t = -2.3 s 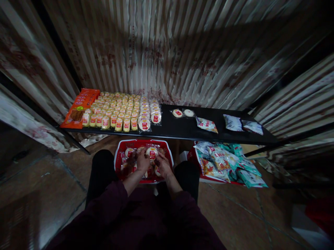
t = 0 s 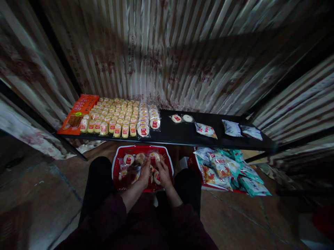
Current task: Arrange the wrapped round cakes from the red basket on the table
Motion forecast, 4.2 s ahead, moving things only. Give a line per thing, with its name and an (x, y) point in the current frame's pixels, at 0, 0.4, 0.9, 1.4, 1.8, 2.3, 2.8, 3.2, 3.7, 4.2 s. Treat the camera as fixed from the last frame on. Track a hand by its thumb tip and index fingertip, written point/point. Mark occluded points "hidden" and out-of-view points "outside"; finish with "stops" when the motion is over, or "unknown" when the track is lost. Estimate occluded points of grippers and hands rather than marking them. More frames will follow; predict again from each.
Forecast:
wrapped round white cake with red label: (153, 159) (155, 158) (157, 154) (161, 139) (160, 130) (158, 127) stops
left hand: (150, 159)/(152, 158) (152, 162)/(152, 156) (152, 158)/(154, 151) (156, 145)/(158, 138) (157, 137)/(158, 131) (158, 133)/(157, 127) (159, 132)/(156, 128) (160, 134)/(157, 129) (160, 139)/(158, 130) (159, 140)/(157, 130)
right hand: (156, 161)/(155, 158) (160, 159)/(159, 155) (161, 156)/(161, 153) (165, 141)/(164, 138) (164, 132)/(163, 130) (161, 129)/(161, 128) stops

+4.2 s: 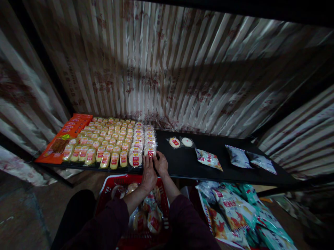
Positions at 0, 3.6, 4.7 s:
left hand: (153, 171)/(152, 158) (129, 200)/(130, 188) (133, 197)/(136, 184)

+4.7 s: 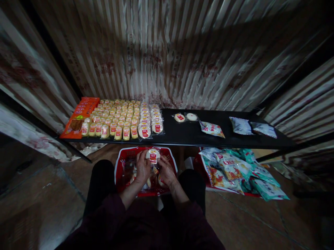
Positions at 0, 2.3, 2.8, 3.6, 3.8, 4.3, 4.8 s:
wrapped round white cake with red label: (153, 156) (156, 157) (156, 156) (160, 149) (160, 145) (160, 137) (161, 133)
left hand: (147, 159)/(148, 150) (154, 163)/(152, 157) (153, 161)/(151, 156) (155, 155)/(154, 148) (155, 152)/(155, 144) (156, 147)/(156, 138) (158, 144)/(158, 134)

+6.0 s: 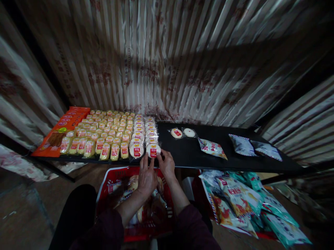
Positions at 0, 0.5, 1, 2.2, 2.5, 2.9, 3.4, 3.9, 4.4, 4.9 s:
left hand: (151, 171)/(154, 158) (152, 173)/(154, 158) (153, 172)/(154, 157) (153, 171)/(155, 159) (153, 172)/(155, 160) (152, 173)/(155, 160) (153, 174)/(156, 162) (153, 177)/(157, 165) (146, 194)/(147, 176) (121, 203)/(124, 197)
right hand: (159, 152)/(159, 150) (159, 153)/(160, 148) (158, 153)/(159, 148) (157, 152)/(159, 146) (157, 152)/(159, 146) (158, 154)/(159, 148) (158, 155)/(160, 149) (157, 157)/(159, 150) (146, 173)/(145, 166) (133, 203)/(130, 201)

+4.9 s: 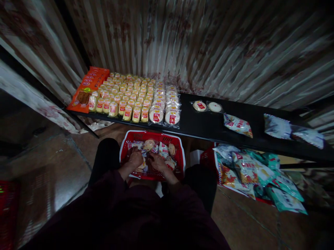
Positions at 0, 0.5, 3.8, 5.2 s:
left hand: (140, 158)/(141, 154) (137, 158)/(138, 155) (155, 152)/(153, 152) (154, 152)/(153, 147)

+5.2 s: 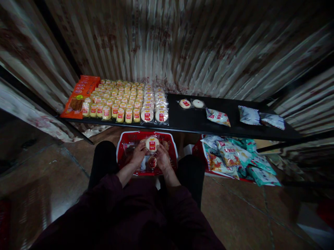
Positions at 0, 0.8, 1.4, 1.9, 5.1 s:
wrapped round white cake with red label: (152, 144) (148, 143) (145, 146) (149, 145) (159, 147)
left hand: (149, 148)/(147, 144) (152, 146)/(149, 143) (145, 147)/(145, 144) (149, 147)/(149, 145) (155, 145)/(154, 146)
right hand: (157, 146)/(156, 144) (150, 149)/(150, 144) (153, 148)/(151, 145) (150, 148)/(150, 143) (164, 148)/(163, 146)

